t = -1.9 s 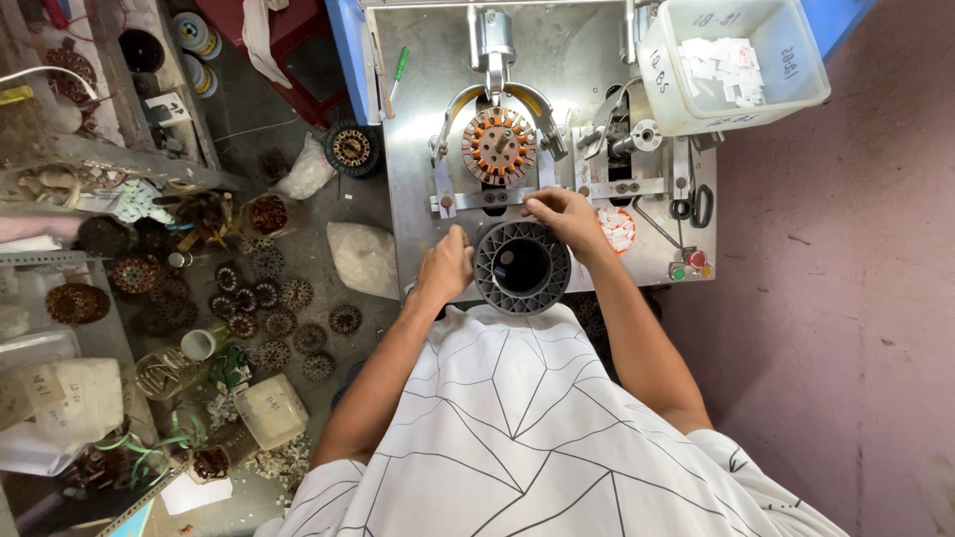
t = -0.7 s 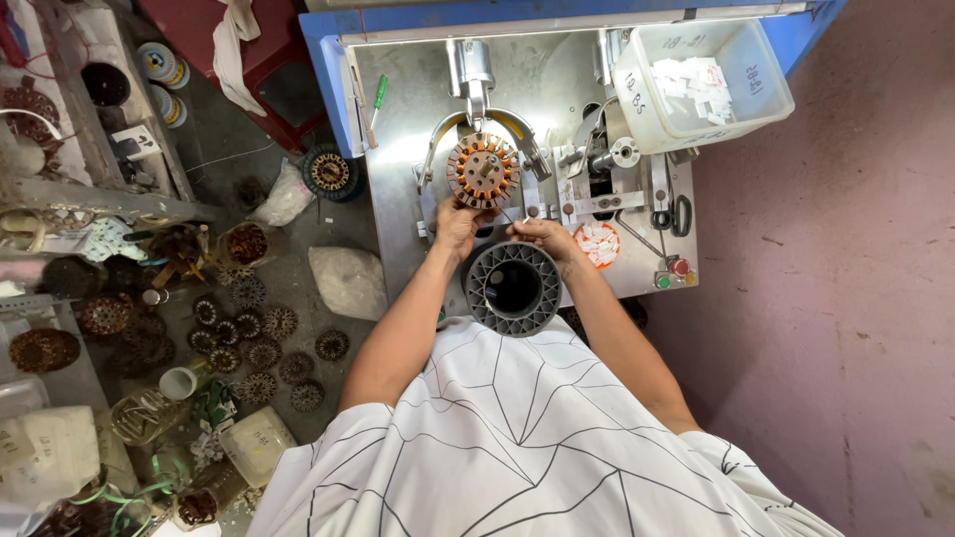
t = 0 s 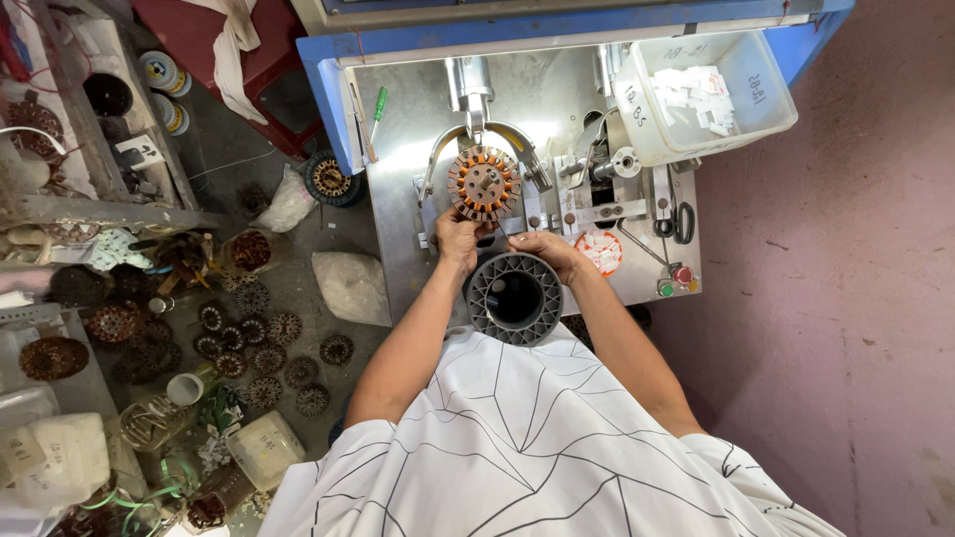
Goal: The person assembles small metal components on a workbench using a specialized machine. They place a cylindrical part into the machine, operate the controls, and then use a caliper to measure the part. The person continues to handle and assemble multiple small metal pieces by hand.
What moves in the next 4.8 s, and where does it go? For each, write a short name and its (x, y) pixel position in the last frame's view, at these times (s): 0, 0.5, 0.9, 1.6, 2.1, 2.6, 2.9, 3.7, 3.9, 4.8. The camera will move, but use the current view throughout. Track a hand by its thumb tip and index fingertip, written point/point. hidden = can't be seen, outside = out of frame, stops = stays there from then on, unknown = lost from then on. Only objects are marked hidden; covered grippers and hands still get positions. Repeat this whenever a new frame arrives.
copper-wound stator with shaft: (483, 183) (483, 183) (483, 183) (499, 182) (512, 213) (334, 191) (388, 231) (409, 301) (418, 298) (459, 350)
cylindrical steel shaft holder: hidden hidden hidden hidden hidden (527, 221) (487, 186) (490, 179) (483, 182) (483, 181)
left hand: (485, 214)/(481, 204) (486, 214)/(481, 206) (458, 219)/(447, 222) (504, 173)/(494, 176) (468, 181)/(478, 198) (208, 202)/(269, 213) (262, 240)/(316, 252) (277, 298)/(334, 313) (287, 287)/(339, 307) (415, 350)/(426, 350)
right hand: (510, 238)/(515, 254) (515, 231)/(537, 242) (537, 264)/(543, 261) (550, 267)/(554, 263) (492, 246)/(491, 215) (504, 245)/(517, 235) (461, 206)/(468, 188) (474, 195)/(467, 180) (474, 194)/(466, 183) (459, 201)/(473, 187)

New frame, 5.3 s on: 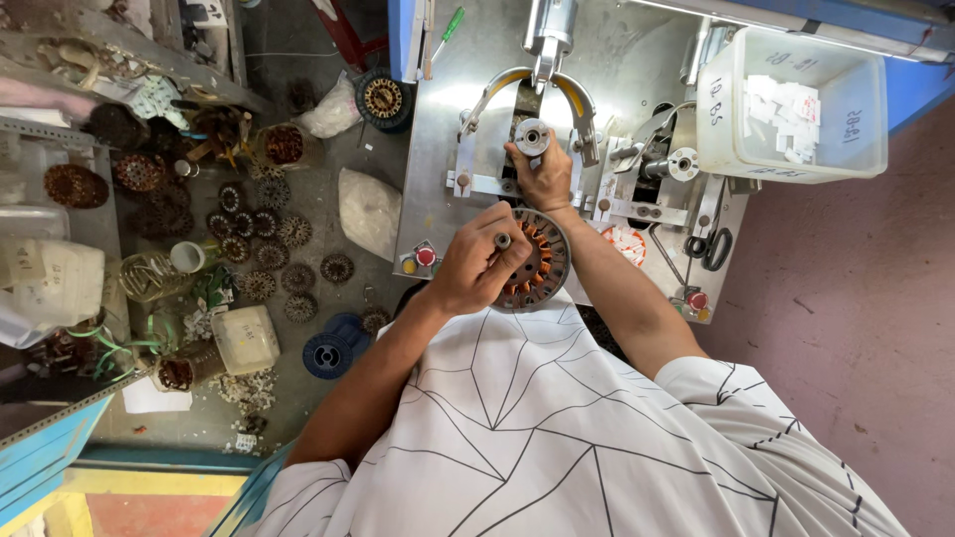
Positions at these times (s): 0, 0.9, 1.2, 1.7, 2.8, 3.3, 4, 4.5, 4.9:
copper-wound stator with shaft: (525, 260) (523, 256) (524, 232) (566, 232) (653, 261) (681, 245) (660, 267) stops
dark gray plastic spool: (531, 265) (531, 265) (523, 242) (545, 239) (624, 264) (652, 248) (625, 247) stops
thin metal hex key: (539, 206) (539, 206) (539, 206) (539, 206) (539, 206) hidden hidden (528, 233) (583, 90)
left hand: (529, 245)/(516, 252) (521, 281)/(517, 242) (493, 225)/(485, 200) (532, 217)/(532, 204) (627, 252)/(615, 228) (653, 234)/(639, 211) (566, 212)/(569, 203) (515, 244)/(512, 238) (493, 105)/(492, 96)
right hand: (508, 146)/(529, 135) (510, 154)/(526, 140) (560, 180)/(559, 170) (604, 261)/(617, 258) (635, 242)/(679, 228) (650, 243)/(693, 234) (677, 282)/(703, 273) (530, 238)/(525, 234) (585, 99)/(583, 87)

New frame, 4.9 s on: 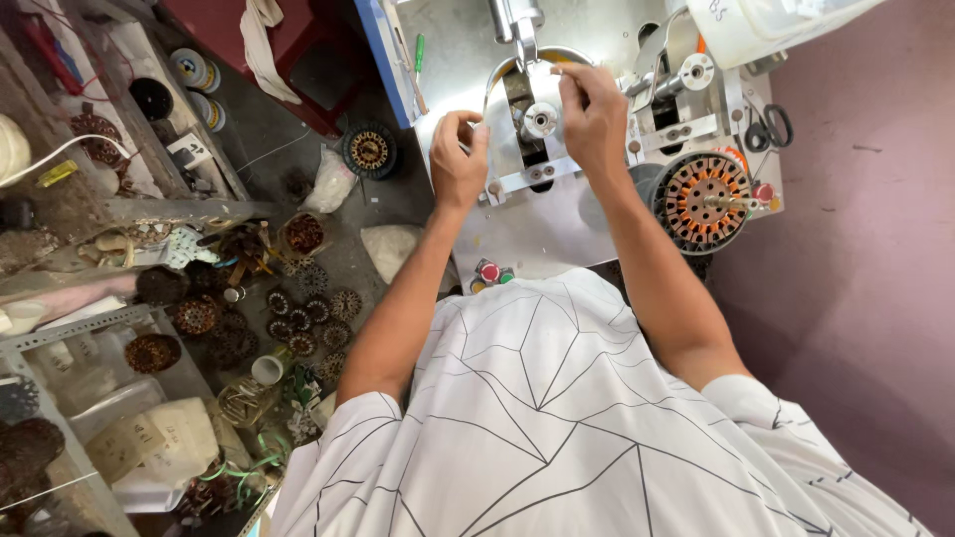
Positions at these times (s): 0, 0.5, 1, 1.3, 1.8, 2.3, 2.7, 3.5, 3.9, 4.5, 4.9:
round steel winding head: (516, 15) (505, 45) (511, 49) (519, 49) (509, 40) stops
left hand: (483, 129)/(479, 122) (490, 23)/(481, 5) (499, 16)/(487, 8) (495, 21)/(486, 14) (490, 15)/(486, 8) (493, 8)/(487, 2) (492, 9)/(488, 4) (492, 9)/(487, 1) (491, 11)/(488, 2) (497, 6)/outside (495, 11)/(482, 3)
right hand: (567, 84)/(560, 73) (525, 7)/(518, 6) (523, 4)/(521, 1) outside outside outside outside outside outside outside outside

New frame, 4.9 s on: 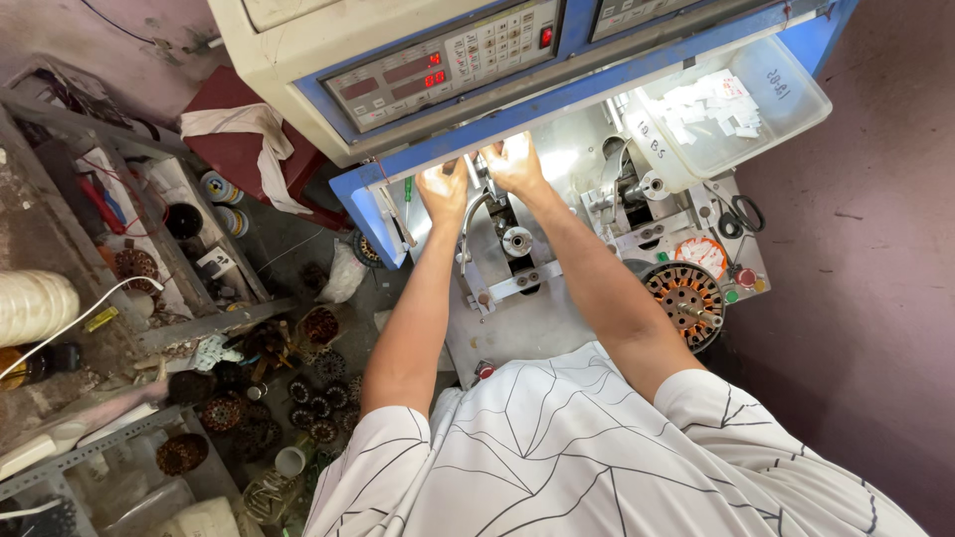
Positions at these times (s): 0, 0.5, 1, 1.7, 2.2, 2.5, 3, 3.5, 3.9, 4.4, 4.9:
round steel winding head: (480, 166) (479, 160) (479, 160) (479, 160) (479, 160) (477, 167) (483, 173) (481, 174) (478, 170) (502, 171) (527, 341)
small steel guide die: (497, 192) (497, 192) (497, 192) (497, 192) (497, 192) (497, 192) (497, 192) (497, 192) (497, 192) (509, 211) (530, 361)
thin metal hex key: hidden (512, 265) (445, 324) (489, 299) (512, 219) hidden hidden hidden hidden hidden hidden
left hand: (467, 152)/(455, 147) (451, 311)/(450, 306) (456, 334)/(440, 322) (457, 327)/(441, 318) (455, 329)/(443, 314) (452, 273)/(443, 261) (458, 150)/(481, 157) (462, 139)/(476, 139) (467, 144)/(476, 146) (442, 191)/(439, 188) (514, 319)/(538, 331)
right hand: (480, 140)/(480, 141) (492, 256)/(495, 251) (456, 316)/(456, 308) (499, 280)/(495, 275) (521, 204)/(520, 206) (472, 157)/(499, 158) (460, 151)/(476, 139) (464, 146)/(472, 138) (468, 164)/(486, 151) (491, 173)/(507, 166) (517, 332)/(533, 333)

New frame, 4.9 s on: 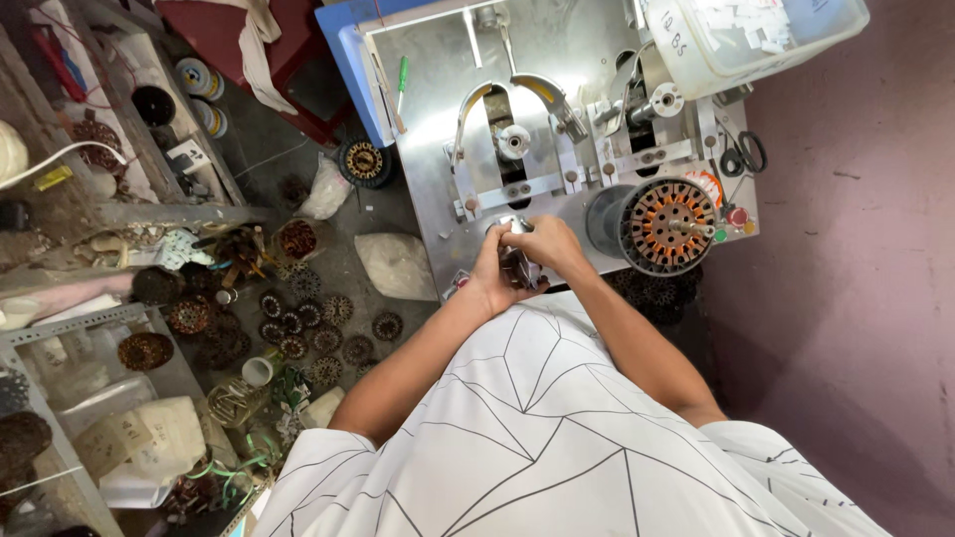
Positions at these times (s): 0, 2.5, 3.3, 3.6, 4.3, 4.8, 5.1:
round steel winding head: (516, 251) (498, 261) stops
small steel guide die: (516, 273) hidden (622, 219) (591, 247) (577, 270) (573, 266) (570, 263)
small steel guide die: hidden hidden (647, 224) (627, 246) (613, 268) (605, 262) (601, 259)
left hand: (506, 225)/(529, 243) (442, 287)/(441, 284) (621, 244)/(620, 195) (592, 278)/(595, 210) (583, 295)/(581, 241) (578, 287)/(576, 240) (574, 281)/(569, 236)
right hand: (508, 239)/(523, 245) outside (666, 249)/(664, 190) (614, 276)/(646, 223) (595, 296)/(632, 246) (593, 284)/(631, 233) (591, 280)/(625, 226)

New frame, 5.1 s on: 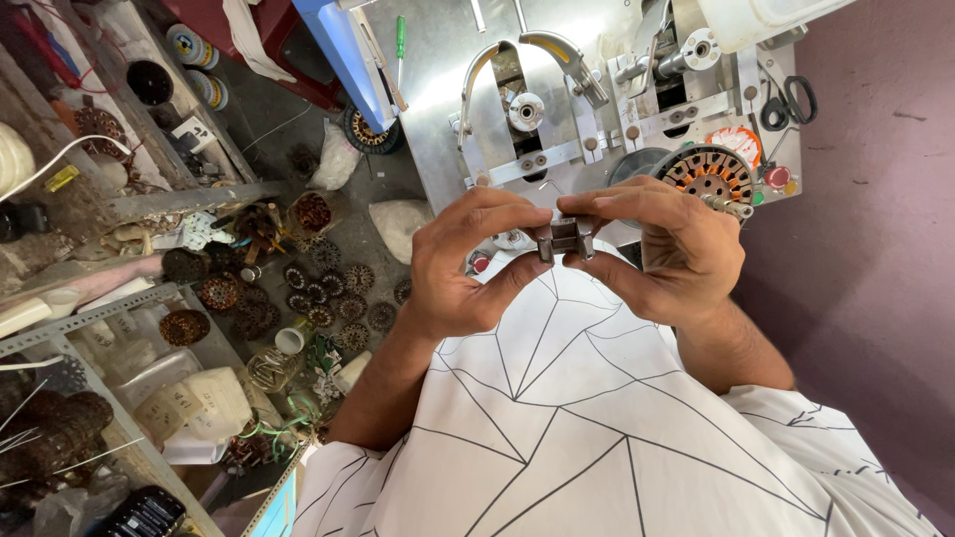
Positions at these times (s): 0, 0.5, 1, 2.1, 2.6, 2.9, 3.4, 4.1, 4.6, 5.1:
copper-wound stator with shaft: (706, 180) (706, 180) (706, 180) (706, 180) (706, 180) (706, 180) (706, 180) (706, 180) (704, 226) (696, 230)
small steel guide die: (551, 239) (573, 209) hidden (553, 78) (566, 38) outside outside hidden hidden hidden
small steel guide die: (579, 236) (590, 190) (731, 239) outside outside outside outside (931, 159) (858, 248) (860, 286)
left hand: (551, 260)/(539, 214) (573, 240)/(561, 212) (661, 249)/(666, 222) (553, 79)/(551, 65) (586, 51)/(578, 26) (622, 10)/outside outside (796, 139)/(831, 81) (729, 255)/(731, 224) (741, 256)/(740, 233)
right hand: (571, 257)/(602, 199) (617, 203)/(596, 158) (747, 250)/(745, 213) outside outside outside outside outside (858, 260)/(882, 234) (855, 302)/(885, 276)

